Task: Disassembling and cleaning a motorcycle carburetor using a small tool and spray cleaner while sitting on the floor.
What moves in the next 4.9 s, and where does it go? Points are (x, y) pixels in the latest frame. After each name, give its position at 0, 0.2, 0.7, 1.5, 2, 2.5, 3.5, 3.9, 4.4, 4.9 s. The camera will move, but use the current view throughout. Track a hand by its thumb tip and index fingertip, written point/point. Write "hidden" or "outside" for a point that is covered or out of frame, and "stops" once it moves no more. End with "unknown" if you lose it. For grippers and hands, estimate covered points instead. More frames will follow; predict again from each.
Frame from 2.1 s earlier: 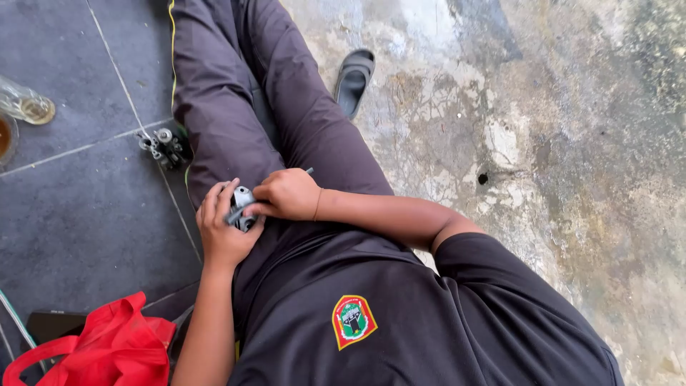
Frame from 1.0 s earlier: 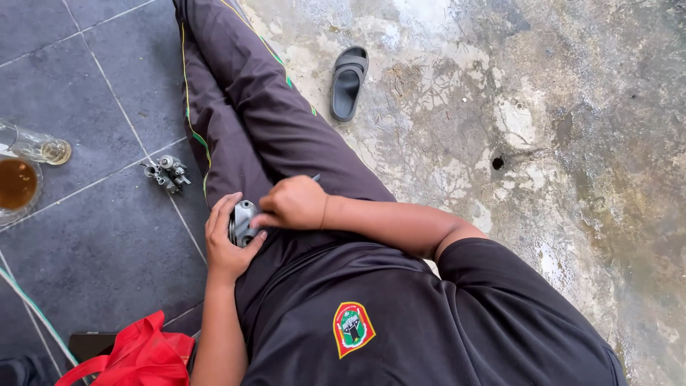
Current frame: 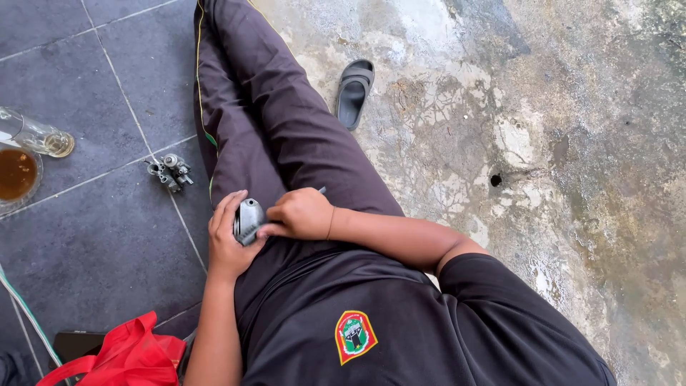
silver metal carburetor part: (249, 221) (247, 221) (249, 221) (249, 221) (246, 219) (245, 221) (239, 254) (198, 306) (150, 381) (169, 354)
small dark cleaning tool: (272, 219) (273, 205) (269, 195) (267, 194) (272, 211) (268, 224) (268, 219) (234, 276) (197, 316) (209, 302)
left hand: (269, 234)/(246, 194) (269, 234)/(244, 195) (269, 232)/(244, 194) (269, 231)/(243, 194) (269, 231)/(244, 193) (269, 228)/(243, 193) (266, 259)/(228, 228) (230, 295)/(173, 283) (189, 365)/(108, 372) (202, 343)/(134, 341)
right hand: (261, 231)/(284, 221) (259, 214)/(282, 205) (261, 198)/(286, 197) (258, 199)/(282, 193) (257, 217)/(281, 208) (260, 229)/(284, 219) (260, 224)/(288, 216) (228, 293)/(249, 265) (200, 333)/(210, 301) (209, 313)/(224, 286)

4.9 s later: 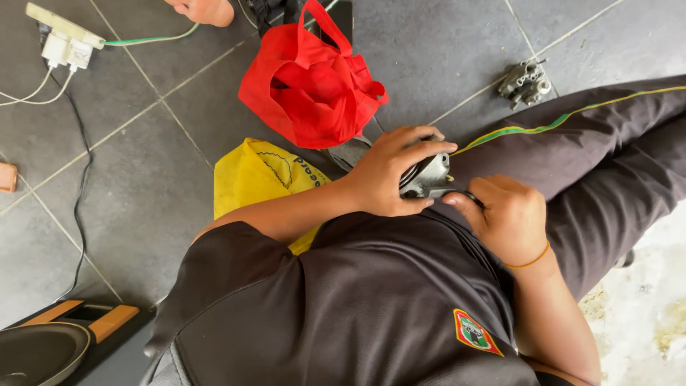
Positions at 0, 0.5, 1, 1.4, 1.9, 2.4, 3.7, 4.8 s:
silver metal carburetor part: (428, 175) (449, 194) (463, 213) (464, 210) (460, 212) (465, 216) (518, 234) (489, 221)
small dark cleaning tool: (461, 194) (483, 217) (506, 231) (500, 234) (500, 232) (486, 242) (537, 254) (522, 232)
left hand: (433, 202)/(453, 147) (450, 224)/(484, 177) (457, 243)/(503, 201) (462, 239)/(503, 195) (456, 240)/(498, 197) (465, 245)/(503, 201) (509, 260)/(564, 232) (472, 241)/(522, 216)
right hand: (451, 196)/(480, 209) (471, 219)/(495, 234) (492, 233)/(517, 254) (486, 237)/(519, 256) (494, 236)/(510, 245) (474, 246)/(497, 252) (527, 252)/(540, 263) (516, 234)/(525, 248)

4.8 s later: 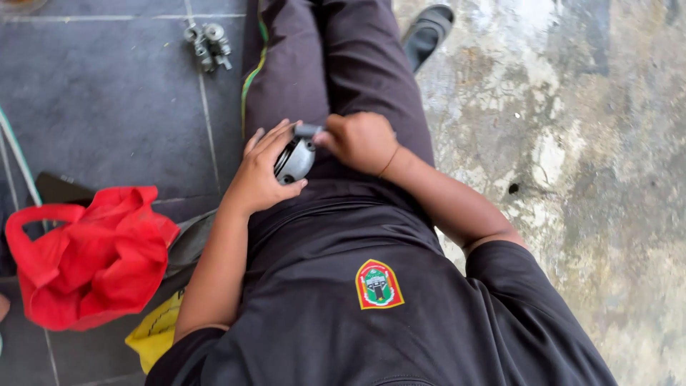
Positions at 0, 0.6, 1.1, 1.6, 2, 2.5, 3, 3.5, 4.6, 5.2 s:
silver metal carburetor part: (295, 159) (275, 146) (295, 160) (290, 154) (290, 154) (290, 154) (290, 154) (297, 160) (292, 151) (293, 152)
small dark cleaning tool: (320, 132) (312, 130) (316, 139) (312, 163) (316, 163) (317, 166) (318, 167) (315, 171) (316, 149) (314, 160)
black smartphone: (64, 193) (64, 193) (64, 193) (63, 195) (61, 197) (60, 200) (57, 220) stops
left hand: (305, 185)/(300, 129) (294, 165)/(271, 128) (305, 182)/(285, 144) (74, 176)/(50, 181) (72, 183)/(29, 202) (84, 174)/(27, 209) (142, 202)/(84, 207) (309, 202)/(294, 141) (308, 170)/(288, 130) (307, 171)/(288, 133)
right hand: (319, 140)/(340, 136) (304, 139)/(338, 136) (308, 146)/(339, 144) (301, 173)/(333, 164) (306, 172)/(339, 164) (308, 175)/(341, 167) (309, 177)/(341, 169) (313, 177)/(337, 170) (312, 154)/(345, 156) (309, 166)/(340, 165)

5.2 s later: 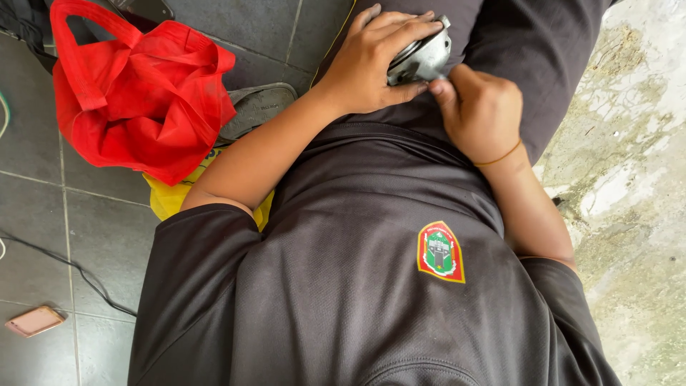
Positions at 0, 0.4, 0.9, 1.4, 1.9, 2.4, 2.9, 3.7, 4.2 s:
small dark cleaning tool: (442, 77) (455, 61) (442, 77) (458, 62) (460, 59) (459, 59) (443, 68) (431, 72) (455, 38)
left hand: (430, 88)/(439, 27) (428, 90)/(439, 27) (428, 89)/(440, 27) (427, 90)/(439, 28) (427, 89)/(441, 32) (429, 90)/(442, 32) (424, 97)/(460, 13) (432, 92)/(467, 20) (431, 93)/(466, 20)
right hand: (433, 82)/(464, 99) (449, 64)/(478, 85) (436, 79)/(467, 101) (447, 68)/(477, 93) (453, 62)/(480, 86) (455, 61)/(481, 87) (429, 77)/(450, 91) (424, 77)/(444, 88) (452, 47)/(469, 63)

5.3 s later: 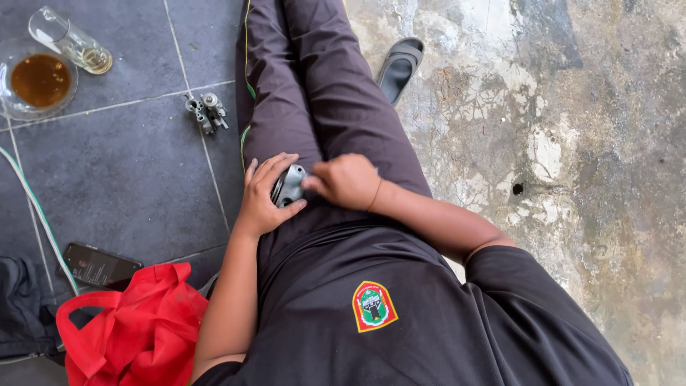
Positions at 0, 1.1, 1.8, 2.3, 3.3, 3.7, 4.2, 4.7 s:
silver metal carburetor part: (288, 186) (286, 186) (285, 187) (286, 184) (281, 183) (282, 184) (308, 143) (295, 168)
small dark cleaning tool: (313, 178) (307, 176) (305, 168) (307, 171) (296, 188) (307, 171) (336, 158) (340, 146)
left hand: (308, 204)/(297, 158) (305, 205)/(296, 159) (306, 202)/(292, 157) (307, 201)/(292, 156) (301, 200)/(287, 156) (299, 208)/(288, 153) (342, 168)/(302, 107) (334, 194)/(284, 130)
right hand: (307, 184)/(326, 181) (297, 190)/(317, 185) (303, 173)/(323, 174) (301, 180)/(323, 177) (293, 198)/(313, 189) (301, 178)/(321, 175) (341, 161)/(366, 155) (341, 151)/(377, 141)

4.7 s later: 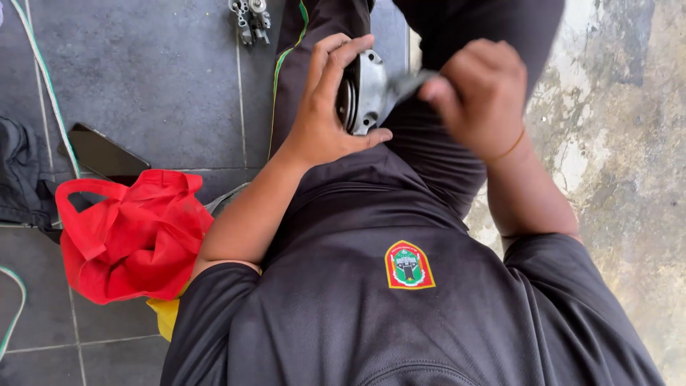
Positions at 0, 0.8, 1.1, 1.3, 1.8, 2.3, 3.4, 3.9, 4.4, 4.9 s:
silver metal carburetor part: (363, 92) (412, 138) (369, 125) (343, 114) (338, 115) (341, 112) (340, 116) (339, 116) (346, 114) (346, 116)
small dark cleaning tool: (418, 81) (466, 135) (398, 115) (380, 107) (365, 110) (377, 102) (374, 116) (377, 124) (377, 101) (363, 108)
left hand: (394, 133)/(367, 43) (389, 190)/(397, 58) (348, 106)/(388, 106) (316, 91)/(355, 93) (335, 92)/(344, 99) (341, 96)/(339, 90) (336, 97)/(349, 86) (333, 94)/(351, 87) (334, 93)/(352, 79) (329, 88)/(352, 83)
right hand: (423, 85)/(458, 88) (433, 146)/(419, 152) (374, 135)/(380, 124) (380, 121)/(381, 112) (370, 109)/(395, 117) (383, 105)/(400, 109) (381, 112)/(397, 125) (386, 120)/(397, 133) (378, 103)/(392, 112) (370, 110)/(391, 113)

